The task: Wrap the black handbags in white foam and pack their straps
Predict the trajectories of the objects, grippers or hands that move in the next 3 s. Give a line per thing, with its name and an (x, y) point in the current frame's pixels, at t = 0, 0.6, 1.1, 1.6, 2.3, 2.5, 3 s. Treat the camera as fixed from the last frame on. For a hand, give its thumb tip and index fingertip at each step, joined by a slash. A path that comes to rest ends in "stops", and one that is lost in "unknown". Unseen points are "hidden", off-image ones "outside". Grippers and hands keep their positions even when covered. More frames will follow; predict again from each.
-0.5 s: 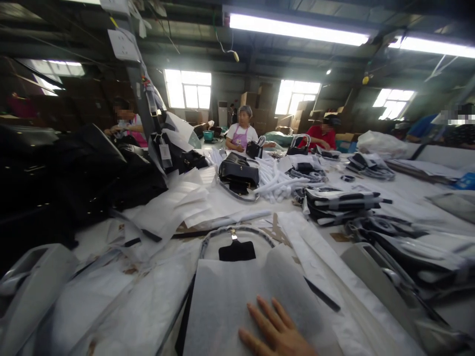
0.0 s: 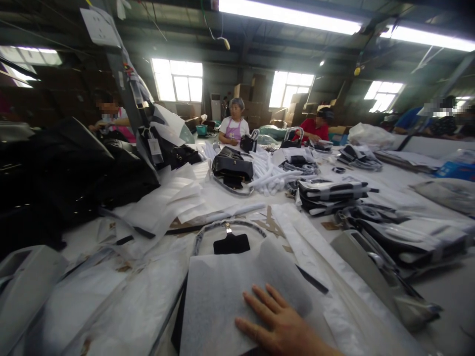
thin white foam sheet: (241, 297) (248, 295) (241, 290) (243, 291) (242, 291) (242, 289) (240, 286)
right hand: (255, 340)/(238, 323) outside/(240, 322) (257, 309)/(241, 295) (257, 311)/(244, 300) (257, 314)/(250, 312) (251, 303)/(251, 300) (246, 308)/(240, 285)

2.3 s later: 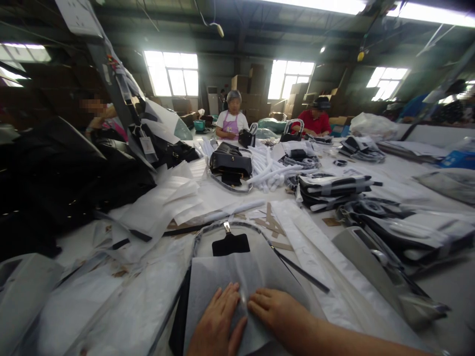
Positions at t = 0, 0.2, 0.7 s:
right hand: (257, 317)/(249, 316) (251, 307)/(251, 304) (246, 312)/(239, 288)

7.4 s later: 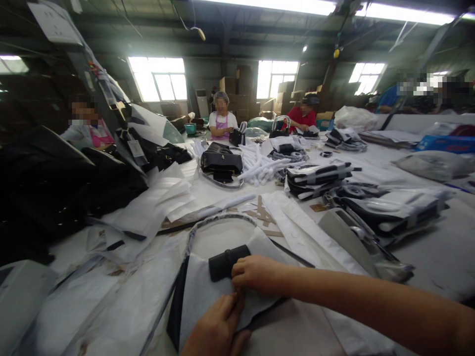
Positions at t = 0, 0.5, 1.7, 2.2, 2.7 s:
black handbag with gold clasp: (232, 287) (228, 285) hidden (231, 269) hidden
thin white foam sheet: (226, 297) (225, 294) hidden (242, 270) hidden
folded white foam strip: (230, 202) (230, 202) (230, 202) (226, 207) (257, 221)
right hand: (239, 290)/(239, 292) (242, 288)/(242, 283) (262, 265)/(256, 266) (236, 203)/(235, 198) (302, 220)/(291, 214)

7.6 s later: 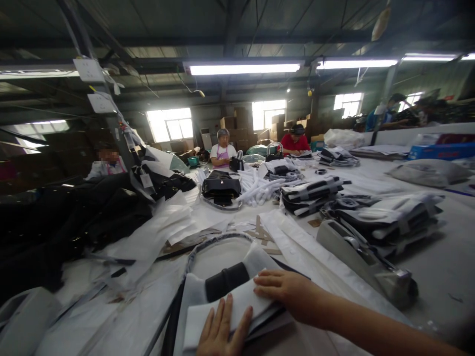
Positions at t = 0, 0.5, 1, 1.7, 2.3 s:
thin white foam sheet: (230, 299) (233, 300) (228, 303) (216, 301) (215, 287)
folded white foam strip: (226, 311) (234, 306) (230, 311) (220, 304) (222, 280)
right hand: (277, 302)/(254, 294) (286, 323)/(271, 312) outside/(272, 355) outside/(256, 337) (316, 290)/(309, 292)

